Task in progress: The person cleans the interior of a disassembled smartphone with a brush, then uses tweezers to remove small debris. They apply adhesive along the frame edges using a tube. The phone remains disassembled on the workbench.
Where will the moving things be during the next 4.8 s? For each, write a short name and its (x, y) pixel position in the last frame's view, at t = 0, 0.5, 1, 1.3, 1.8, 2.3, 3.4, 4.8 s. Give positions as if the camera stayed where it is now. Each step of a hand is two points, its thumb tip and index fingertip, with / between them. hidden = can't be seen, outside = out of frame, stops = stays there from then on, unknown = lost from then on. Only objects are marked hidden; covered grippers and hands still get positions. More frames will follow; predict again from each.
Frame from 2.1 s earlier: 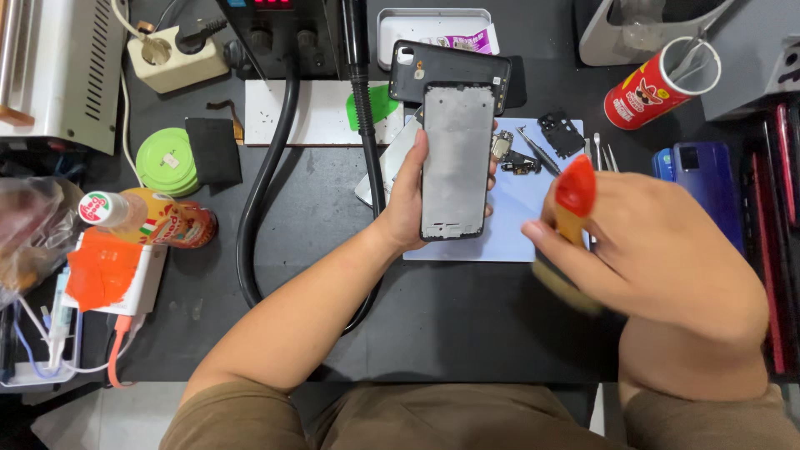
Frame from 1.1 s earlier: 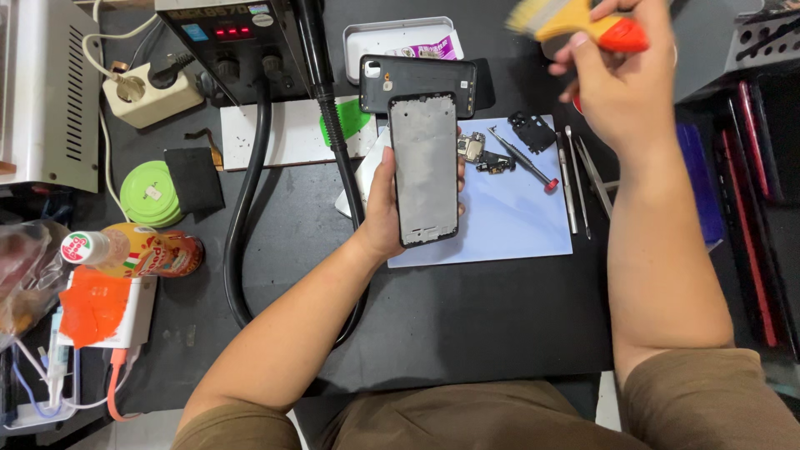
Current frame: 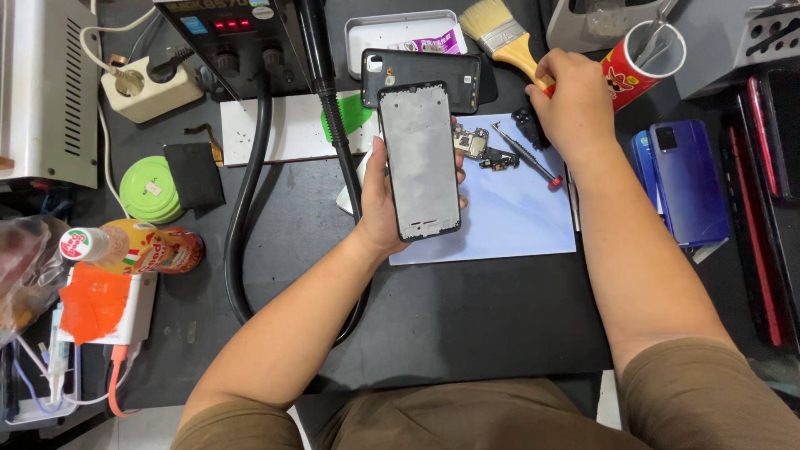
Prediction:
phone frame with grey metal plate: (420, 161) (421, 162) (423, 160) (424, 160) (423, 159) (420, 160) (366, 138) (376, 141)
left hand: (374, 135)/(451, 124) (375, 136)/(452, 126) (377, 135)/(454, 127) (376, 135)/(454, 125) (376, 134)/(454, 126) (370, 134)/(450, 123) (325, 138)/(399, 128) (339, 141)/(393, 105)
right hand: (529, 90)/(543, 73) (534, 64)/(544, 49) (530, 69)/(529, 49) (533, 70)/(533, 49) (543, 76)/(532, 57) (528, 59)/(532, 38) (443, 267)/(443, 239) (420, 273)/(435, 208)

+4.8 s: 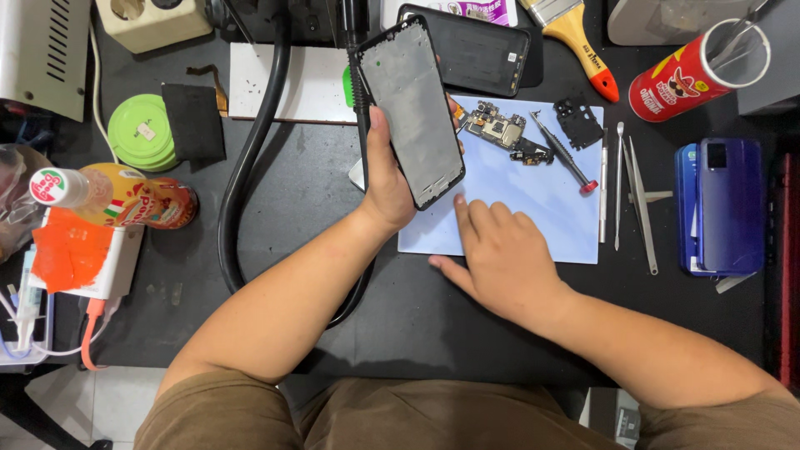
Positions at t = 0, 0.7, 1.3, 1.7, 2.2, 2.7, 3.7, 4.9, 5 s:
phone frame with grey metal plate: (410, 112) (415, 113) (412, 112) (407, 110) (417, 114) (434, 125) (465, 145) (488, 216) (489, 216)
left hand: (369, 107)/(435, 72) (372, 107)/(438, 72) (367, 105)/(444, 89) (360, 100)/(428, 68) (364, 94)/(444, 68) (376, 99)/(470, 83) (399, 102)/(506, 119) (489, 177)/(512, 226) (491, 177)/(512, 230)
right hand: (435, 264)/(461, 196) (417, 295)/(425, 221) (419, 291)/(429, 216) (421, 263)/(444, 203) (422, 284)/(438, 275) (432, 283)/(415, 274) (507, 210)/(511, 204) (533, 152)/(534, 150) (537, 147)/(535, 150)

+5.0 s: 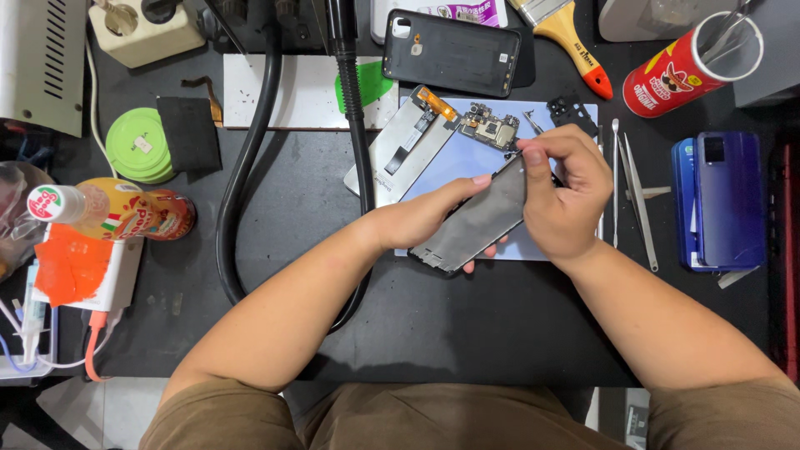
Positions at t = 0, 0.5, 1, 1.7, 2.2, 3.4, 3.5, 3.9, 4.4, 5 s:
phone frame with grey metal plate: (482, 215) (483, 213) (481, 211) (485, 210) (486, 210) (485, 213) (485, 213) (484, 213) (473, 178) (468, 173)
left hand: (483, 176)/(507, 228) (483, 173)/(508, 223) (479, 165)/(508, 219) (481, 165)/(508, 218) (482, 167)/(510, 220) (485, 170)/(506, 232) (485, 170)/(506, 232) (484, 171)/(505, 232) (440, 123)/(525, 157) (431, 123)/(514, 150)
right hand: (527, 145)/(525, 148) (550, 145)/(534, 149) (520, 137)/(528, 140) (540, 138)/(536, 142) (517, 154)/(550, 139) (531, 147)/(563, 138) (531, 149)/(563, 138) (541, 154)/(563, 139) (562, 136)/(593, 136) (545, 152)/(573, 121)

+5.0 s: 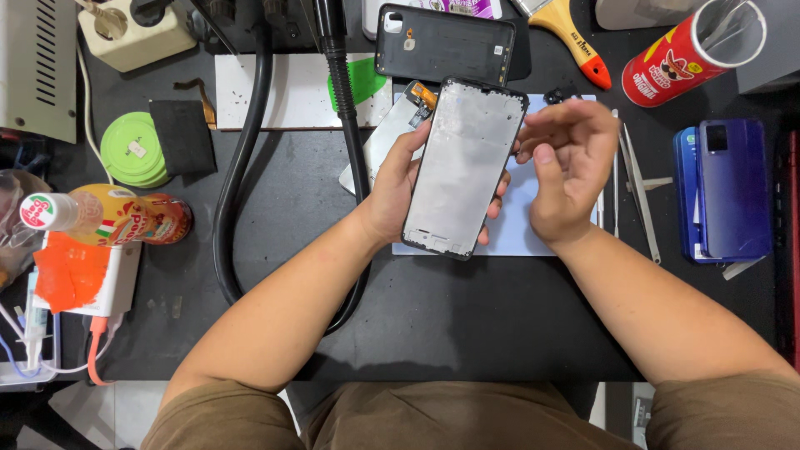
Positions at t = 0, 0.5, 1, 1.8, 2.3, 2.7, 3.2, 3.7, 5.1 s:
phone frame with grey metal plate: (464, 169) (437, 140) (441, 137) (442, 140) (440, 140) (433, 138) (433, 138) (440, 141) (442, 150)
left hand: (424, 119)/(510, 145) (387, 100)/(478, 96) (384, 107)/(475, 106) (390, 110)/(473, 106) (389, 109)/(471, 107) (382, 111)/(466, 99) (381, 117)/(468, 118) (391, 119)/(469, 113) (403, 117)/(475, 120)
right hand: (542, 146)/(570, 113) (506, 181)/(513, 152) (448, 244)/(448, 230) (444, 247)/(418, 237) (441, 245)/(415, 235) (436, 234)/(433, 227) (431, 236)/(436, 226) (432, 238)/(439, 229) (631, 190)/(637, 179)

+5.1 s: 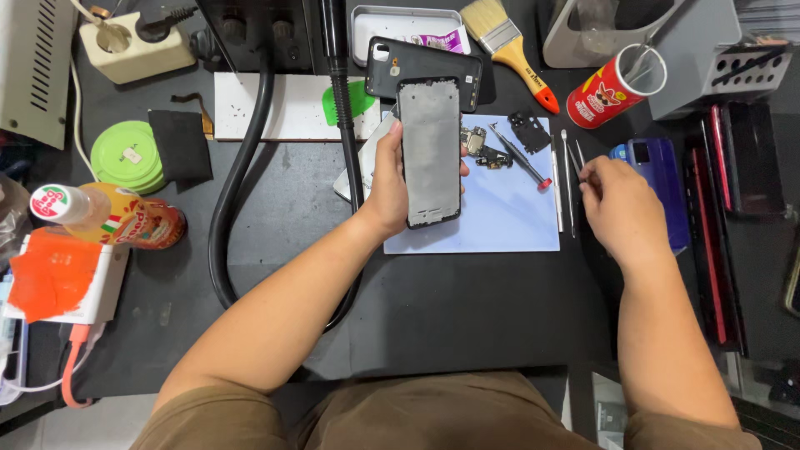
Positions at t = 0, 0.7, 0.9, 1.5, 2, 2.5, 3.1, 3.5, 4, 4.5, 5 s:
phone frame with grey metal plate: (430, 153) (410, 139) (407, 132) (401, 127) (426, 138) (418, 135) (425, 132) (433, 139) (421, 135) (411, 129) (404, 127)
long metal tweezers: (580, 162) (535, 114) (537, 106) (528, 133) (515, 137) (509, 128) (526, 140) (515, 139) (510, 129) (519, 128) (536, 126)
left hand: (396, 122)/(456, 127) (366, 114)/(441, 98) (362, 113)/(433, 94) (358, 111)/(427, 93) (399, 126)/(447, 109) (378, 117)/(442, 104) (391, 120)/(441, 103) (400, 126)/(453, 121) (380, 115)/(444, 106) (363, 110)/(440, 97) (347, 100)/(440, 90)
right hand: (583, 186)/(587, 176) (522, 121)/(508, 114) (517, 127)/(509, 119) (474, 169)/(483, 154) (472, 181)/(471, 170) (472, 175)/(474, 163) (477, 177)/(481, 167) (476, 180)/(478, 173) (474, 178)/(474, 168) (481, 170)/(485, 160) (489, 160)/(497, 146)

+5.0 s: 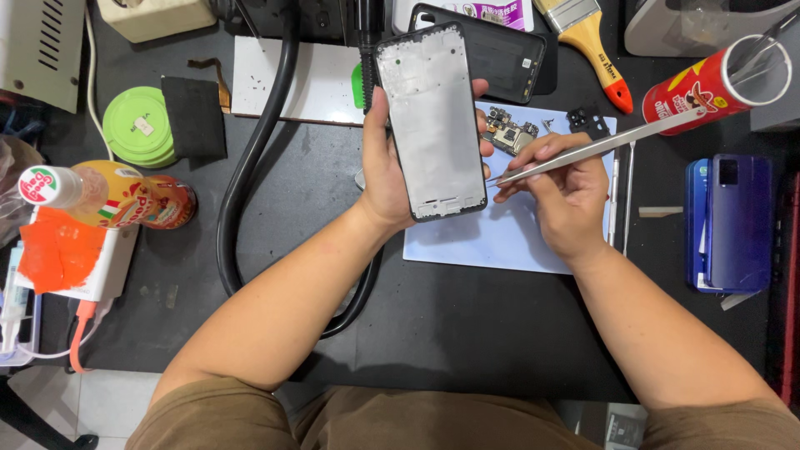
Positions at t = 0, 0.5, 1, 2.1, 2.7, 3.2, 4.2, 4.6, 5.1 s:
phone frame with grey metal plate: (432, 122) (444, 128) (446, 133) (437, 127) (434, 128) (434, 128) stops
long metal tweezers: (596, 148) (547, 223) (542, 210) (534, 222) (528, 237) (523, 261) (508, 220) (549, 194) (574, 197)
left hand: (368, 85)/(482, 82) (385, 104)/(480, 88) (396, 112)/(480, 101) (378, 98)/(480, 95) (372, 101)/(476, 94) (372, 98)/(477, 88) (380, 95)/(472, 86) (383, 91)/(477, 87) (383, 89)/(477, 84)
right hand: (528, 170)/(541, 155) (475, 231)/(485, 224) (476, 223)/(485, 214) (472, 228)/(483, 224) (467, 237)/(480, 231) (459, 250)/(459, 242) (492, 362)/(518, 180) (474, 311)/(555, 160) (549, 216)/(582, 173)

